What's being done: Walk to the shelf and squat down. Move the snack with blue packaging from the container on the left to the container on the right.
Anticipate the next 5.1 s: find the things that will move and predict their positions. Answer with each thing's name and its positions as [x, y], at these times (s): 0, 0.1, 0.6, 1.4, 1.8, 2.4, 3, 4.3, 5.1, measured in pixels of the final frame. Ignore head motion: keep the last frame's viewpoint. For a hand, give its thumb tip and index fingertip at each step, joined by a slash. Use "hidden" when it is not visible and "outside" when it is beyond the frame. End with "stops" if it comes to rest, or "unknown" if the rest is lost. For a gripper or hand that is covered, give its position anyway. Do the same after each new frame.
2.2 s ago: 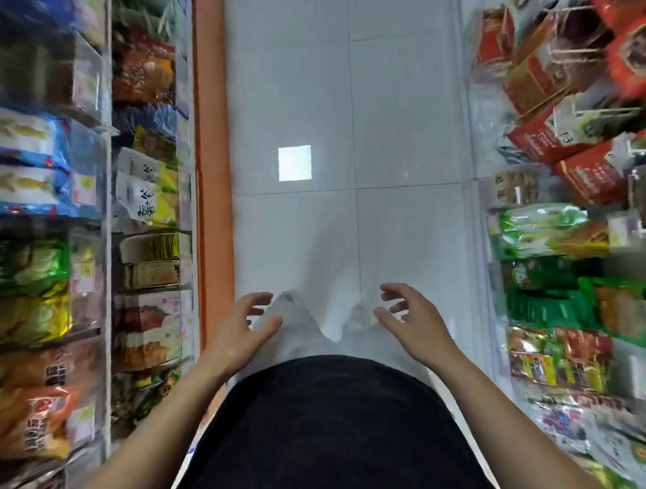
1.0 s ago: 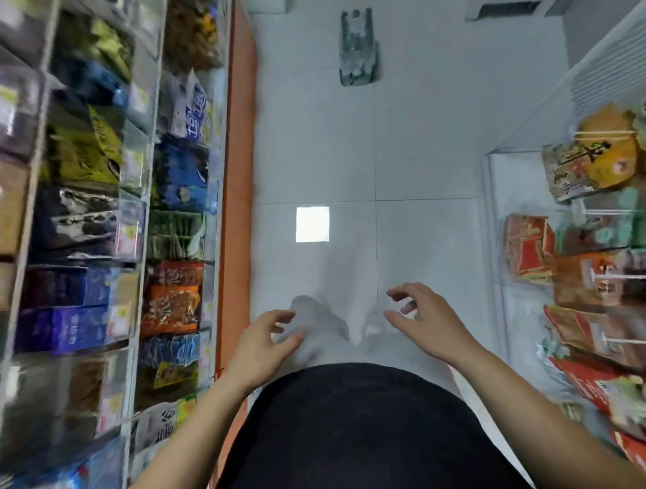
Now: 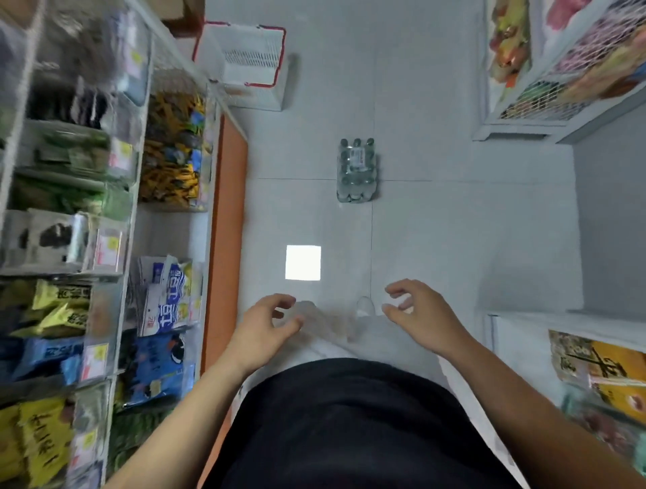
blue and green snack packet: hidden hidden hidden hidden hidden hidden hidden [183, 130] [171, 115]
left hand: [302, 315]/[297, 299] [291, 282]/[285, 272] [293, 86]/[290, 84] [245, 26]/[238, 33] [176, 84]/[174, 100] [180, 149]/[171, 150] [185, 157]/[171, 161] [198, 159]/[189, 159] [184, 147]/[182, 148]
right hand: [385, 308]/[384, 292] [369, 258]/[369, 245] [366, 110]/[368, 102] outside [182, 47]/[178, 47] [186, 133]/[180, 134] [192, 136]/[181, 136] [181, 129]/[175, 127] [171, 114]/[162, 111]

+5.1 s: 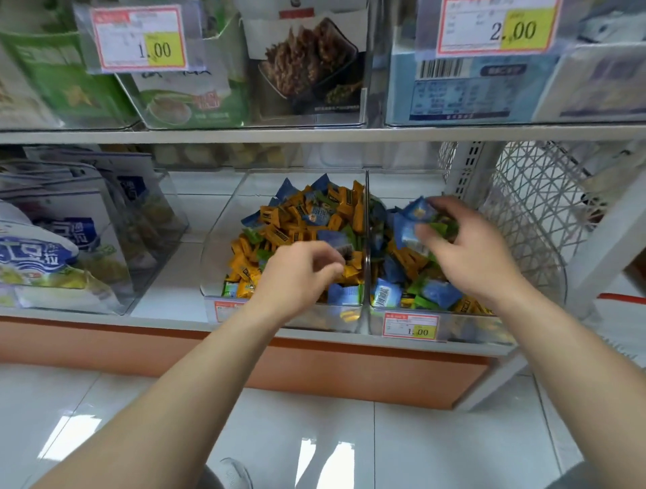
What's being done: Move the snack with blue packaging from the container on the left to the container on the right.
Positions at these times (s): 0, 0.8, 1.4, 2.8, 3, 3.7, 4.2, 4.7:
blue and green snack packet: hidden [243, 230] [259, 234] [375, 252] hidden hidden hidden hidden
blue and green snack packet: hidden [333, 206] [321, 214] [418, 224] [431, 233] hidden hidden hidden
blue and green snack packet: hidden hidden hidden hidden hidden [285, 267] [277, 268] [326, 237]
left hand: [342, 261]/[344, 258] [239, 222]/[241, 216] [271, 240]/[267, 223] [378, 267]/[360, 239] [295, 259]/[290, 250] [268, 267]/[271, 264] [272, 273]/[273, 249] [286, 282]/[281, 255]
right hand: [416, 222]/[416, 201] [321, 210]/[330, 206] [309, 227]/[314, 214] [386, 230]/[405, 215] [405, 243]/[420, 219] [296, 283]/[299, 268] [280, 278]/[276, 253] [329, 233]/[328, 215]

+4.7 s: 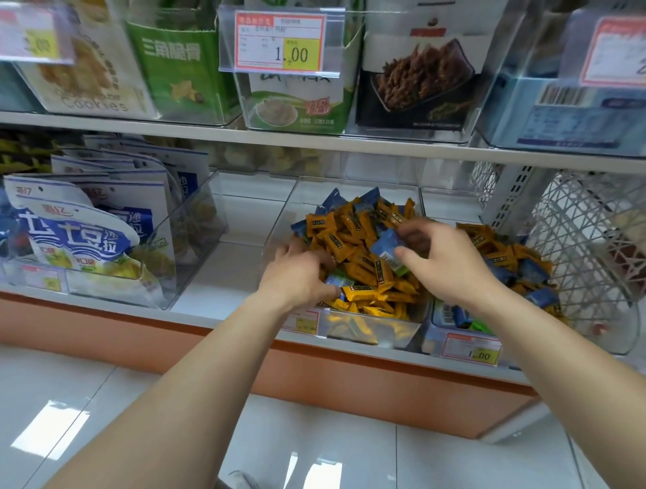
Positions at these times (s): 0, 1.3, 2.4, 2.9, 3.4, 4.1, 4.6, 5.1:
blue and green snack packet: [337, 281] [326, 256] [323, 244] [326, 227] [437, 239] hidden hidden hidden
blue and green snack packet: [369, 200] [369, 200] [369, 207] [370, 190] [478, 226] hidden hidden hidden
left hand: [341, 292]/[334, 265] [333, 248]/[318, 226] [329, 232]/[320, 220] [329, 212]/[316, 206] [446, 232]/[420, 216] [379, 247]/[367, 226] [330, 280]/[330, 269] [281, 257]/[272, 229]
right hand: [395, 246]/[393, 228] [387, 236]/[364, 212] [356, 218]/[364, 211] [361, 186]/[367, 180] [494, 203]/[485, 221] [461, 243]/[456, 226] [331, 245]/[320, 234] [306, 234]/[294, 222]

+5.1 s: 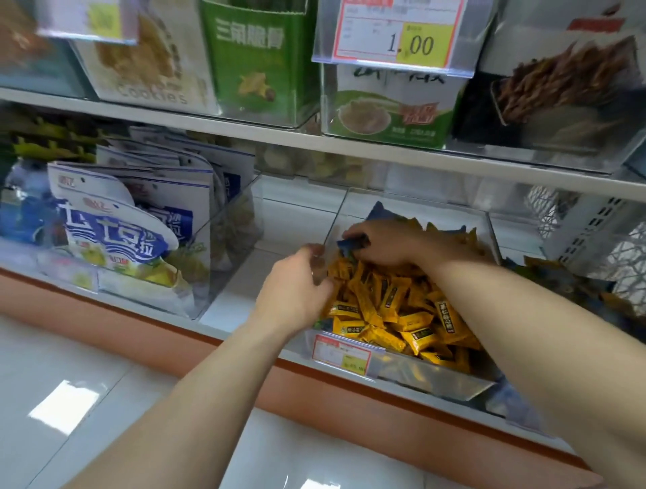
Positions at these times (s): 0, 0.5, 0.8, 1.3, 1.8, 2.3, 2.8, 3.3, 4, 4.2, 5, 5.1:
blue and green snack packet: [350, 246] [356, 231] [296, 231] [308, 230] [303, 227] [288, 235] [290, 231] [289, 231] [291, 230] [357, 234] hidden hidden
blue and green snack packet: hidden hidden hidden [361, 246] [314, 222] [300, 230] [303, 227] [302, 228] [304, 226] [373, 236] hidden hidden
blue and green snack packet: [382, 213] [382, 213] [382, 213] [382, 213] [382, 213] [382, 213] [373, 220] [368, 232] [400, 211] [438, 245] hidden hidden
left hand: [330, 279]/[321, 246] [349, 243]/[336, 203] [299, 230]/[295, 215] [309, 232]/[300, 218] [324, 213]/[317, 205] [306, 232]/[294, 217] [311, 227]/[299, 213] [312, 228]/[300, 220] [312, 227]/[299, 215] [375, 242]/[354, 213] [481, 267]/[472, 250] [395, 257]/[384, 233]
right hand: [355, 252]/[341, 237] [365, 230]/[364, 217] [353, 240]/[340, 232] [372, 231]/[364, 229] [332, 214]/[338, 217] [354, 258]/[348, 248] [373, 213]/[378, 206] [356, 244]/[371, 213] [387, 215]/[393, 198] [437, 248]/[446, 221] [589, 277]/[585, 257] [530, 270]/[521, 254]

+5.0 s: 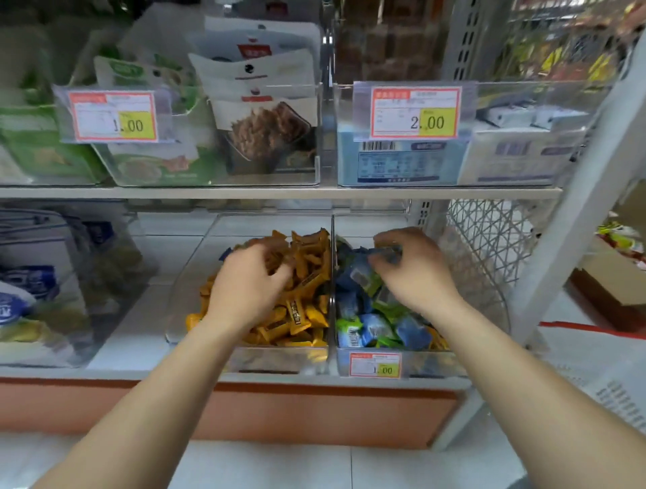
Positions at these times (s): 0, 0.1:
left hand: [292, 262]/[290, 249] [225, 269]/[218, 251]
right hand: [372, 252]/[373, 238] [325, 257]/[324, 245]

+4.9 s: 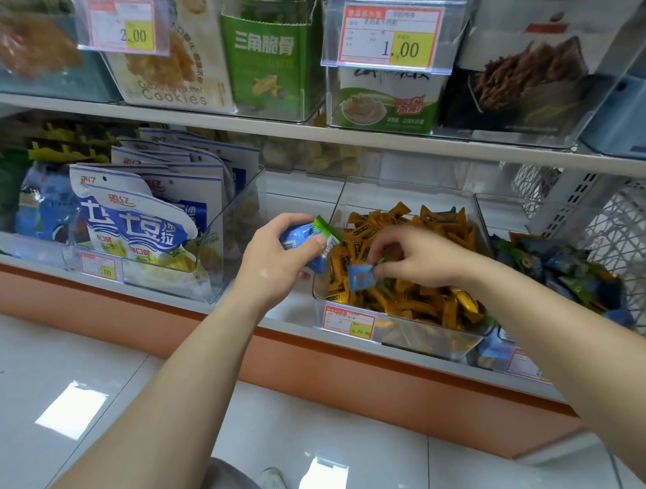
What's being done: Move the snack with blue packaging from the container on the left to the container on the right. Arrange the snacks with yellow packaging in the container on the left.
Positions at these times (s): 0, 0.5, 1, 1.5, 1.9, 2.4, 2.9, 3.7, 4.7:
blue and green snack packet: [298, 239] [384, 238] [525, 243] hidden hidden hidden hidden hidden hidden
blue and green snack packet: [322, 243] [410, 252] [545, 267] hidden hidden hidden hidden hidden hidden
blue and green snack packet: [362, 277] [437, 237] [567, 240] hidden hidden hidden hidden hidden hidden
blue and green snack packet: hidden hidden hidden hidden hidden [421, 244] [562, 266] hidden hidden
left hand: [322, 238]/[316, 217] [411, 239]/[387, 219] [541, 246]/[511, 222] [392, 293]/[389, 281] [408, 307]/[397, 278] [410, 251]/[412, 236] [480, 313]/[471, 275] [450, 266]/[448, 245] [457, 285]/[452, 271]
right hand: [371, 271]/[369, 263] [442, 245]/[438, 223] [551, 246]/[548, 230] [524, 253]/[532, 221] [430, 310]/[415, 286] [435, 261]/[424, 225] [549, 266]/[543, 258] [490, 297]/[487, 234] [484, 299]/[485, 236]

